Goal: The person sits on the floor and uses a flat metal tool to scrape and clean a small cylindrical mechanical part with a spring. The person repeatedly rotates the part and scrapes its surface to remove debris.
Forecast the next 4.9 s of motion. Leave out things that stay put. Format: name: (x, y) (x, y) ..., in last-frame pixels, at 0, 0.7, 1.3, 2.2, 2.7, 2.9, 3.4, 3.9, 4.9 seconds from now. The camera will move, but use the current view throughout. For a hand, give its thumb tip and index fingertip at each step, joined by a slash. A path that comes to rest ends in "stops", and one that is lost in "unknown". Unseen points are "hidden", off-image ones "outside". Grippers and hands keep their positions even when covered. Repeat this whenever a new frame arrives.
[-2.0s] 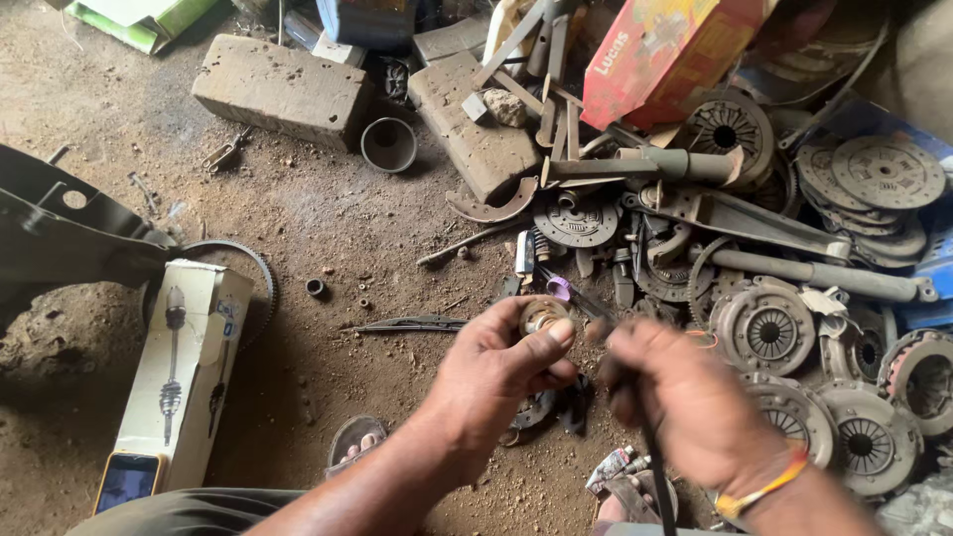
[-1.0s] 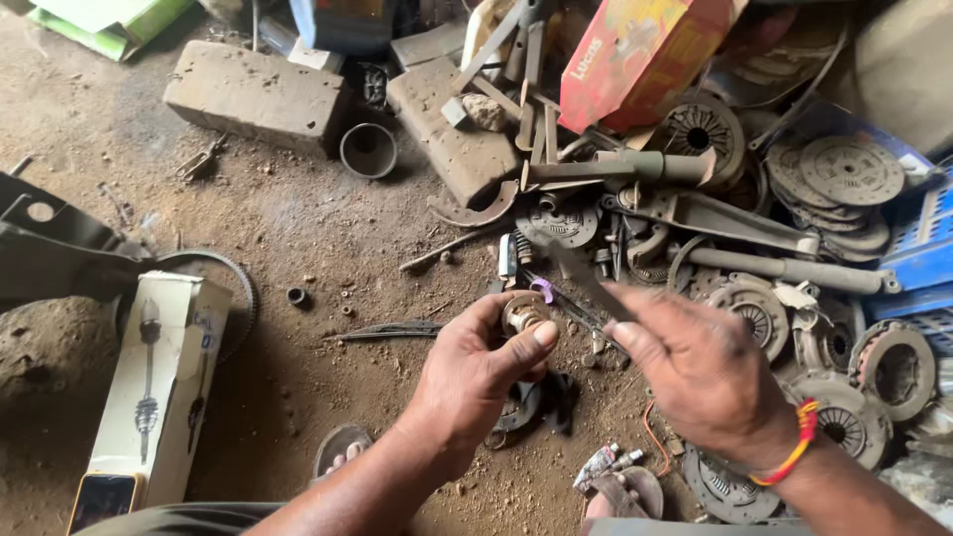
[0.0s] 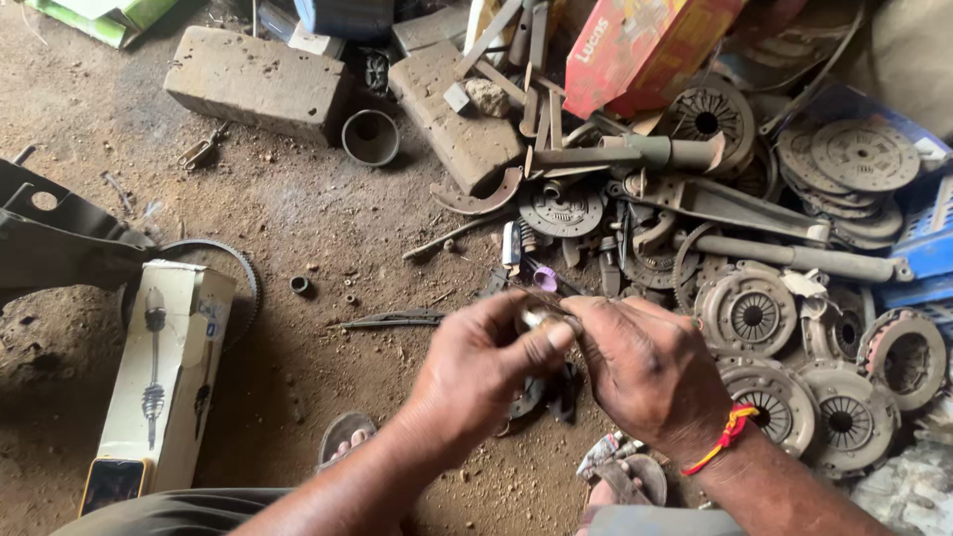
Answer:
small cylindrical metal part with spring: (542, 316) (506, 284) (527, 291) (497, 273) (525, 297) (525, 289) (525, 297) (542, 315) (530, 297)
flat dark metal blade: (563, 310) (558, 306) (574, 294) (561, 286) (596, 263) (575, 271) (559, 267) (540, 275) (550, 272)
left hand: (564, 333)/(559, 310) (528, 300)/(525, 268) (550, 308)/(551, 289) (513, 281)/(515, 247) (550, 307)/(531, 283) (545, 301)/(536, 272) (538, 305)/(536, 282) (559, 326)/(557, 307) (545, 311)/(537, 280)
right hand: (582, 323)/(572, 298) (591, 323)/(576, 297) (599, 316)/(582, 295) (606, 318)/(608, 333) (631, 297)/(617, 282) (612, 305)/(600, 278) (596, 317)/(583, 246) (584, 318)/(563, 254) (594, 324)/(576, 255)

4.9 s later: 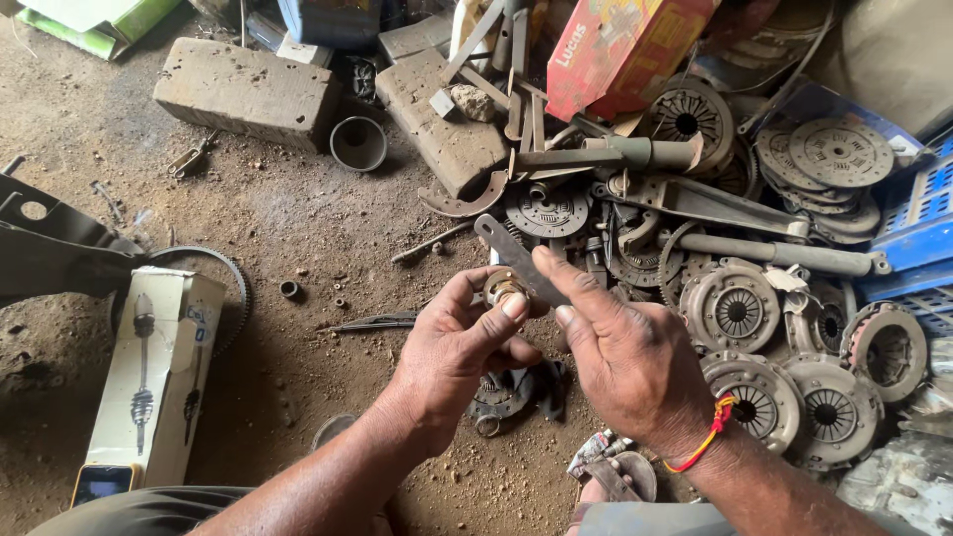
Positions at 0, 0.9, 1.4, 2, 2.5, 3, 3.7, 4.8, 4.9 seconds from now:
small cylindrical metal part with spring: (505, 289) (511, 291) (515, 308) (511, 304) (463, 257) (506, 291) (522, 307) (525, 318) (528, 317)
flat dark metal blade: (521, 264) (529, 267) (498, 280) (531, 296) (563, 281) (551, 260) (525, 274) (512, 279) (520, 277)
left hand: (517, 301)/(513, 274) (517, 299)/(528, 284) (532, 319)/(532, 315) (531, 318)/(532, 296) (478, 265)/(481, 249) (525, 303)/(520, 281) (541, 326)/(536, 309) (549, 342)/(545, 314) (551, 340)/(544, 317)
right hand: (565, 313)/(545, 246) (575, 301)/(557, 274) (578, 316)/(539, 274) (575, 310)/(551, 288) (600, 291)/(612, 310) (586, 294)/(573, 246) (565, 303)/(544, 256) stops

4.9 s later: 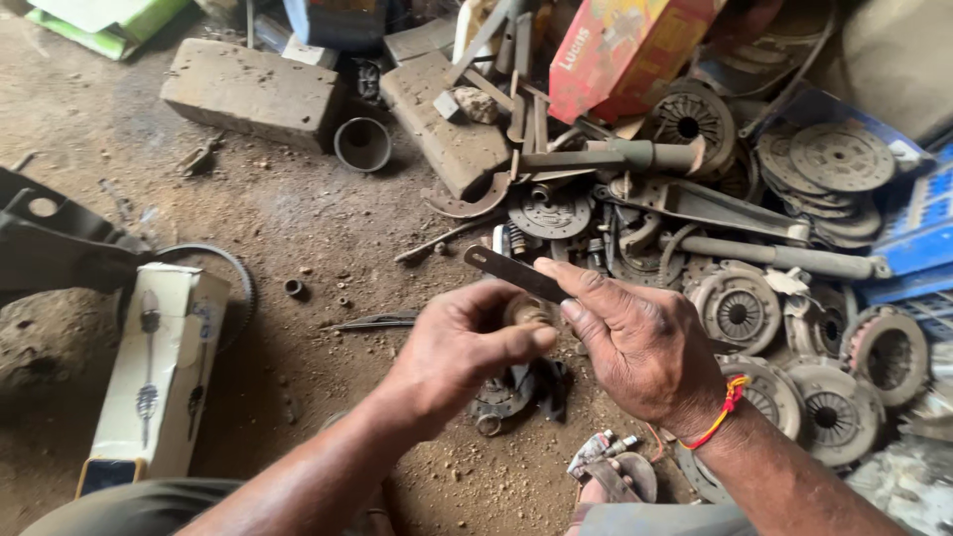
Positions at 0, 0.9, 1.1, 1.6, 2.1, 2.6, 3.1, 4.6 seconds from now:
small cylindrical metal part with spring: (529, 314) (514, 305) (514, 301) (510, 299) (519, 305) (509, 307) (524, 315) (493, 289)
flat dark metal blade: (521, 275) (545, 258) (538, 263) (523, 275) (492, 277) (490, 282) (490, 284) (547, 274)
left hand: (551, 337)/(544, 315) (536, 316)/(522, 296) (531, 314)/(528, 296) (527, 311)/(529, 289) (536, 326)/(534, 318) (533, 317)/(522, 317) (547, 335)/(540, 331) (497, 292)/(502, 282)
right hand: (568, 307)/(546, 260) (583, 285)/(567, 249) (579, 294)/(560, 254) (566, 306)/(547, 264) (560, 312)/(525, 270) (573, 309)/(527, 263) (570, 326)/(527, 275) (575, 307)/(558, 259)

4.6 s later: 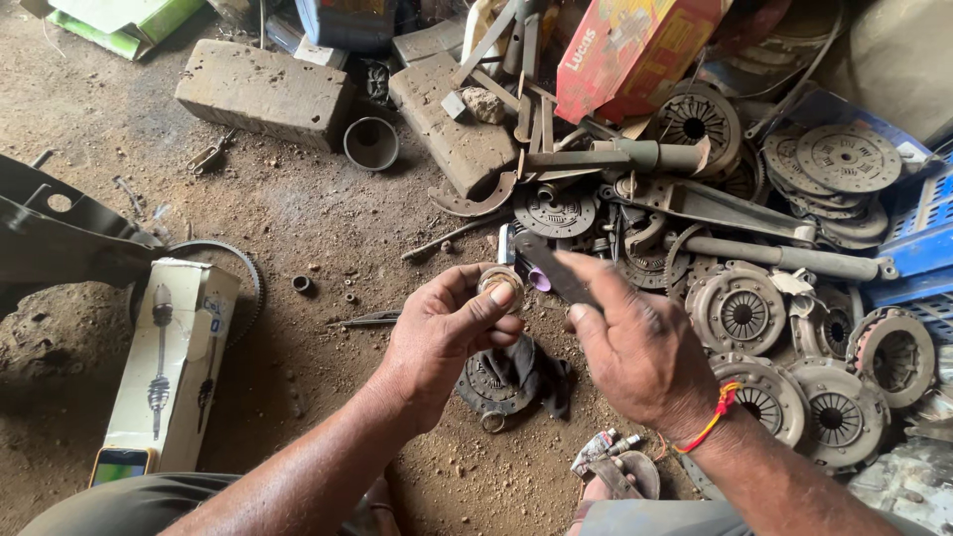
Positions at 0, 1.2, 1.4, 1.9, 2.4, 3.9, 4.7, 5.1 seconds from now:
small cylindrical metal part with spring: (500, 284) (503, 286) (509, 309) (496, 269) (540, 306) (516, 294) (509, 286) (520, 304)
flat dark metal blade: (554, 270) (532, 284) (527, 300) (569, 279) (586, 284) (571, 286) (562, 289) (575, 285)
left hand: (504, 286)/(509, 277) (514, 307)/(512, 286) (532, 328)/(532, 304) (508, 286)/(505, 258) (534, 315)/(539, 288) (526, 307)/(519, 277) (524, 305)/(516, 267) (533, 314)/(518, 292)
right hand: (581, 302)/(565, 255) (581, 316)/(531, 262) (580, 317)/(516, 265) (605, 294)/(573, 247) (572, 313)/(563, 300) (598, 299)/(576, 274) (600, 307)/(591, 307) (595, 297)/(593, 293)

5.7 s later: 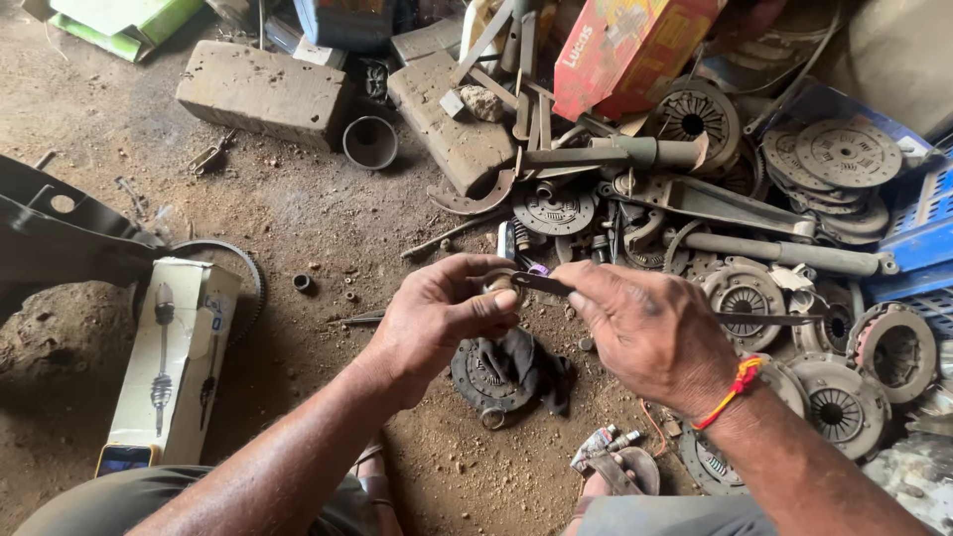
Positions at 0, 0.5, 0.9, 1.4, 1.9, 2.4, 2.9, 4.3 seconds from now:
small cylindrical metal part with spring: (503, 287) (473, 259) (501, 283) (513, 297) (508, 290) (519, 300) (513, 292) (506, 281)
flat dark metal blade: (548, 286) (541, 295) (549, 259) (529, 273) (523, 272) (570, 251) (533, 267) (535, 264)
left hand: (508, 296)/(511, 272) (476, 253)/(485, 244) (488, 277)/(500, 270) (520, 299)/(523, 282) (510, 291)/(513, 279) (516, 297)/(525, 287) (510, 285)/(517, 282) (483, 270)/(508, 275)
right hand: (572, 298)/(553, 279) (567, 293)/(554, 288) (572, 282)/(554, 228) (552, 294)/(523, 240) (547, 298)/(519, 240) (594, 265)/(568, 219) (563, 295)/(534, 240) (562, 289)/(540, 235)

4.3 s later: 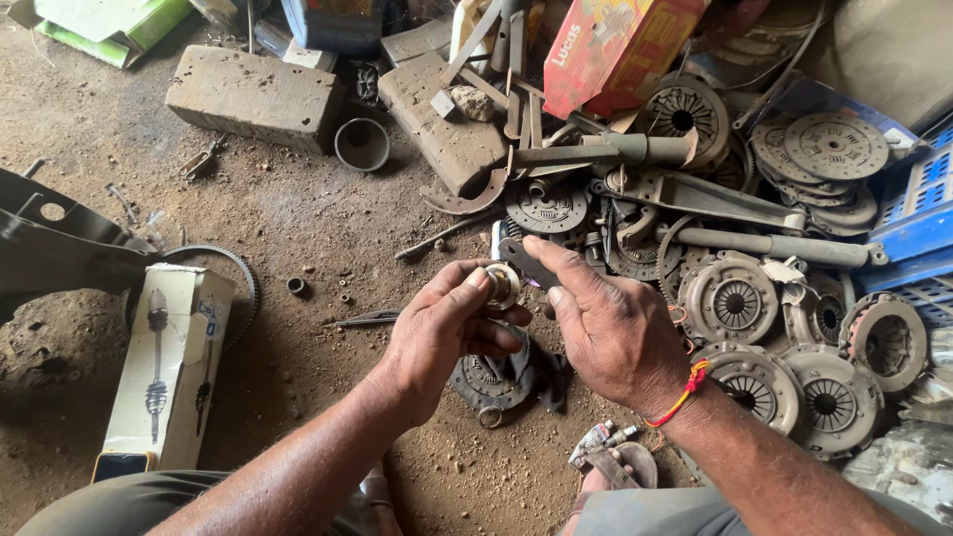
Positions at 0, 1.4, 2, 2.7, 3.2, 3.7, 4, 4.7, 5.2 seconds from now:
small cylindrical metal part with spring: (500, 283) (489, 289) (481, 282) (479, 290) (508, 310) (523, 296) (527, 297) (528, 298) (520, 309)
flat dark metal blade: (529, 265) (530, 284) (543, 284) (539, 289) (537, 295) (582, 274) (581, 271) (578, 274) (568, 274)
left hand: (477, 272)/(503, 277) (484, 277)/(496, 291) (459, 265)/(485, 270) (453, 259)/(481, 295) (479, 280)/(516, 317) (489, 289)/(531, 313) (503, 303)/(528, 317) (535, 321)/(524, 322) (548, 338)/(513, 328)
right hand: (555, 289)/(532, 236) (546, 296)/(529, 268) (550, 288)/(533, 262) (537, 305)/(531, 271) (515, 333)/(524, 296) (545, 304)/(526, 270) (548, 291)/(527, 275) (547, 288)/(524, 275) (535, 296)/(518, 289)

